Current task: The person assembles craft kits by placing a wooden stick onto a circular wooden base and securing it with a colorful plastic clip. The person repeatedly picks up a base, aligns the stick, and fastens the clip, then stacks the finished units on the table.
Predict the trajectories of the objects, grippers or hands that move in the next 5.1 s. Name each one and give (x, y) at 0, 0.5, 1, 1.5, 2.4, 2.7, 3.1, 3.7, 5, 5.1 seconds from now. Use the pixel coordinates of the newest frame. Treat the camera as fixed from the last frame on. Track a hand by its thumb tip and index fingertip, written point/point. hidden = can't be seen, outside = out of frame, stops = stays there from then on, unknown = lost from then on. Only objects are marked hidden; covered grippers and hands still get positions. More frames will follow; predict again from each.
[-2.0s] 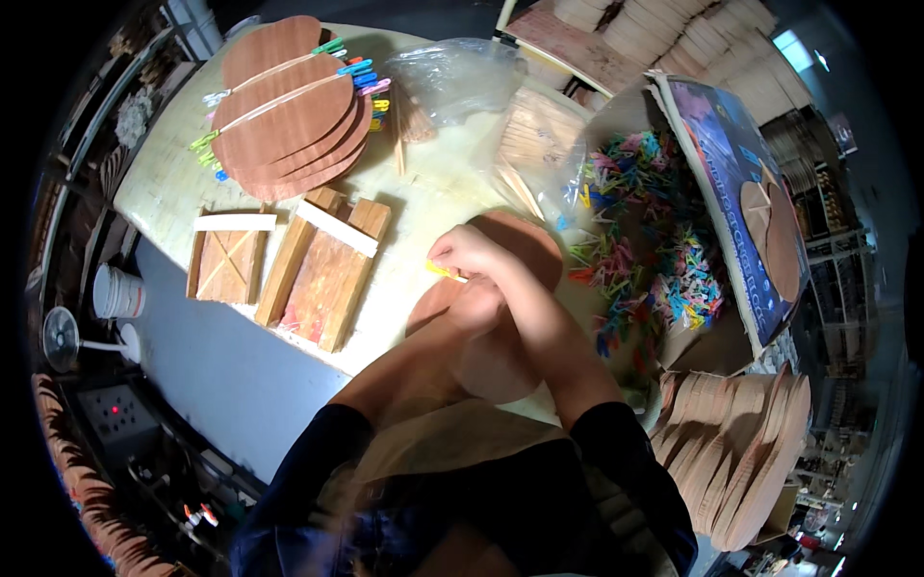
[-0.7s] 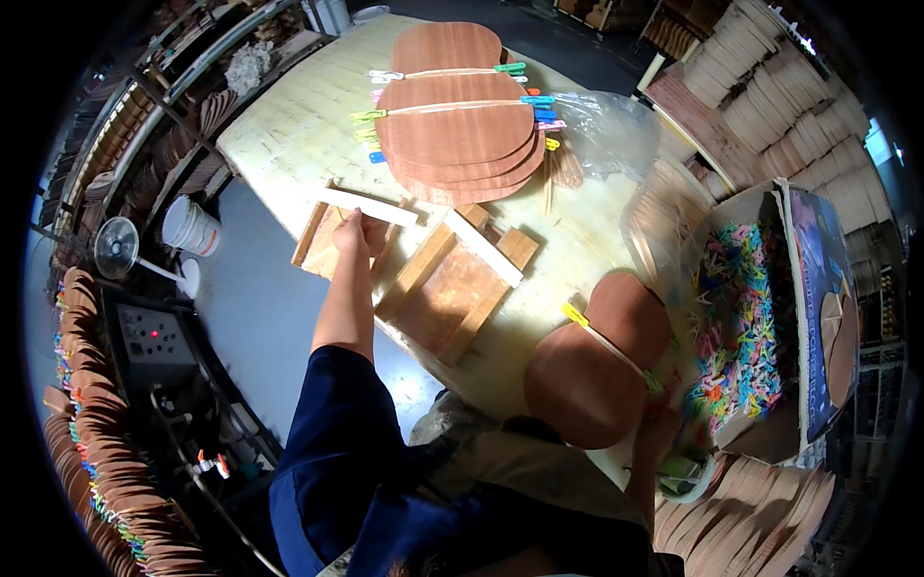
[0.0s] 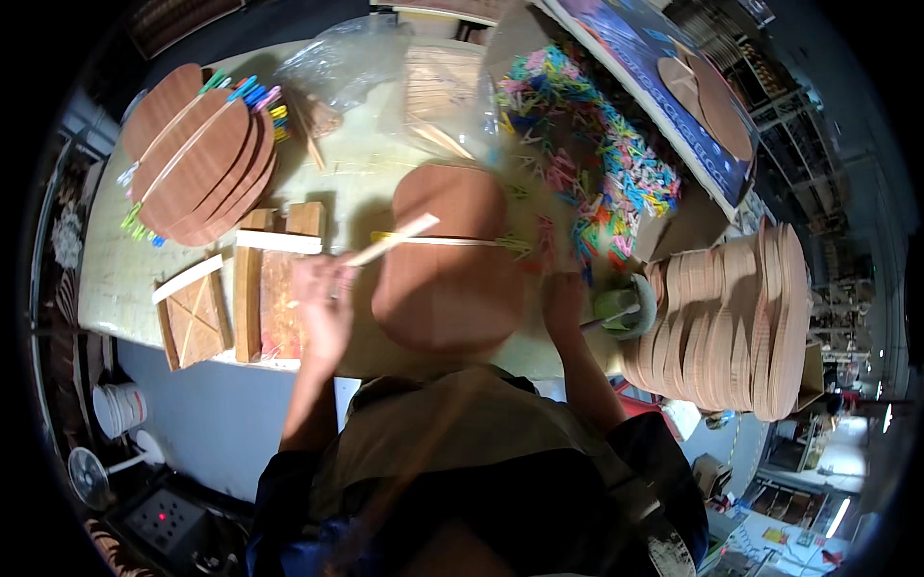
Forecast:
long wooden stick: (364, 258) (460, 285) (461, 285) (454, 285) (427, 288) (425, 287) (426, 290) (178, 150) stops
white plastic clip: hidden hidden (532, 293) (244, 92) stops
orange plastic clip: hidden hidden (526, 269) (533, 268) (361, 264) (367, 283) (373, 284) (119, 217) stops
left hand: (343, 269)/(341, 261) (445, 289)/(445, 284) (446, 290)/(446, 286) (446, 292)/(446, 287) (449, 290)/(454, 278) (449, 292)/(455, 275) (451, 294)/(457, 279) (402, 330)/(385, 318) (216, 188)/(183, 194) (391, 214)/(373, 181)
right hand: (548, 282)/(554, 273) (537, 286)/(552, 277) (544, 293)/(539, 294) (542, 275)/(538, 274) (354, 264)/(345, 256) (353, 286)/(348, 286) (365, 290)/(358, 288) (820, 351)/(844, 349) (789, 375)/(784, 373) (788, 357)/(788, 362)

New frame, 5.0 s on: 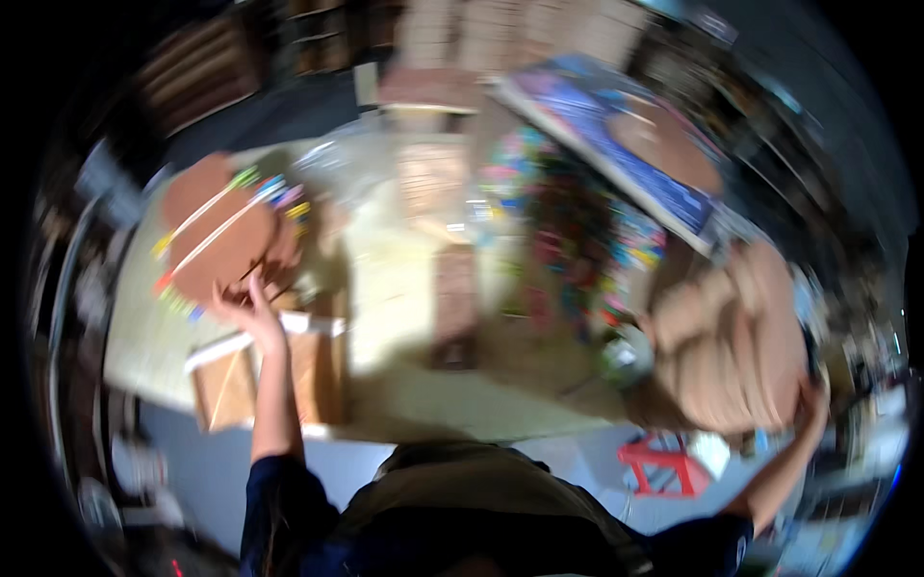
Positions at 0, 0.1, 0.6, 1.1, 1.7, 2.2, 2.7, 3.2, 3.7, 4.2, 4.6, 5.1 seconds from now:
guitar-shaped wooden panel: (772, 329) (772, 329) (778, 328) (677, 295) (464, 335) stops
short wooden stick: hidden hidden hidden hidden (309, 331) (311, 336) (307, 354) (445, 325) (462, 321) stops
light green plastic clip: hidden hidden hidden hidden hidden hidden (514, 268) (514, 268) (514, 268) (514, 268) (429, 288) (419, 320)
left hand: (253, 279)/(225, 282) (401, 299)/(383, 273) (730, 408)/(774, 381) (605, 320)/(582, 276) (422, 339)/(418, 331) (301, 336)/(303, 339) (298, 349)/(301, 350) (440, 326)/(440, 324) (472, 319)/(472, 321) (474, 321)/(472, 320) (475, 322)/(475, 320) (474, 326)/(480, 307)
right hand: (807, 373)/(804, 373) (800, 356)/(803, 361) (807, 365)/(810, 368) (731, 378)/(746, 357) (525, 323)/(537, 302) (534, 329)/(535, 317) (528, 332)/(530, 314) (537, 316)/(539, 308) (528, 321)/(523, 320) (516, 295)/(529, 290) (430, 286)/(424, 276) (401, 318)/(399, 316)

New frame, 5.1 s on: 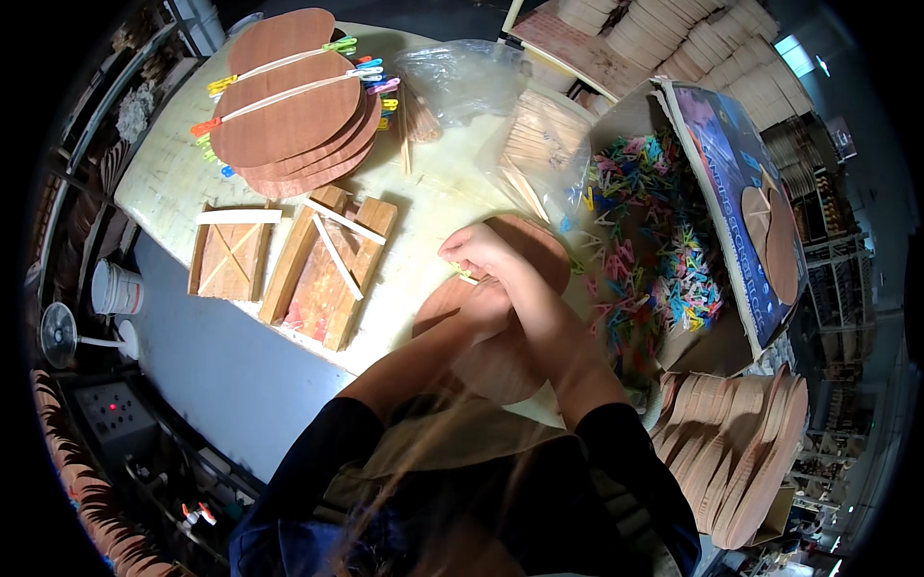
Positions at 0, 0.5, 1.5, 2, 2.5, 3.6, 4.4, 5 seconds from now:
long wooden stick: (238, 221) (238, 221) (251, 217) (245, 202) (490, 334) (482, 329) (493, 334) (484, 327)
pink plastic clip: hidden hidden hidden hidden hidden (466, 287) (413, 311) (413, 311)
left hand: (512, 303)/(527, 288) (518, 302)/(520, 301) (243, 218)/(246, 224) (252, 223)/(253, 219) (488, 332)/(490, 331) (489, 335)/(492, 332) (490, 336)/(498, 331) (430, 363)/(430, 350)
right hand: (442, 257)/(441, 254) (545, 223)/(544, 214) (580, 343)/(592, 332) (577, 347)/(589, 334) (578, 365)/(575, 360) (464, 273)/(458, 266) (675, 366)/(695, 331) (755, 509)/(751, 508)

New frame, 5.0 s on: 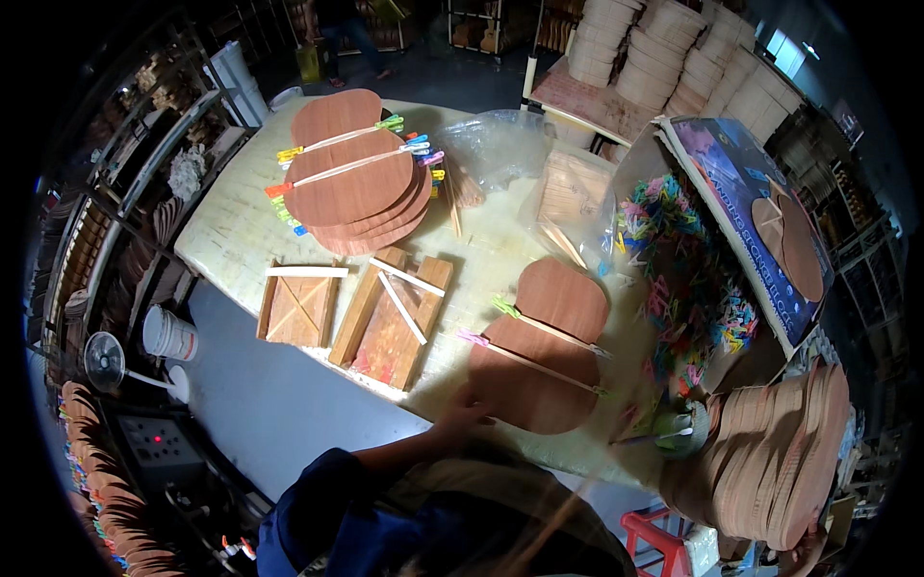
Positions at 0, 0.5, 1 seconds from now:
guitar-shaped wooden panel: (543, 349) (339, 141) (360, 139)
short wooden stick: (553, 330) (335, 117) (358, 119)
long wooden stick: (537, 366) (338, 147) (357, 147)
white plastic clip: (601, 352) (391, 105) (414, 107)
light green plastic clip: (507, 307) (279, 131) (303, 132)
green plastic clip: (603, 392) (414, 129) (430, 131)
pink plastic clip: (472, 339) (261, 171) (287, 165)
left hand: (489, 400)/(489, 390) (307, 203)/(295, 193) (346, 185)/(317, 184)

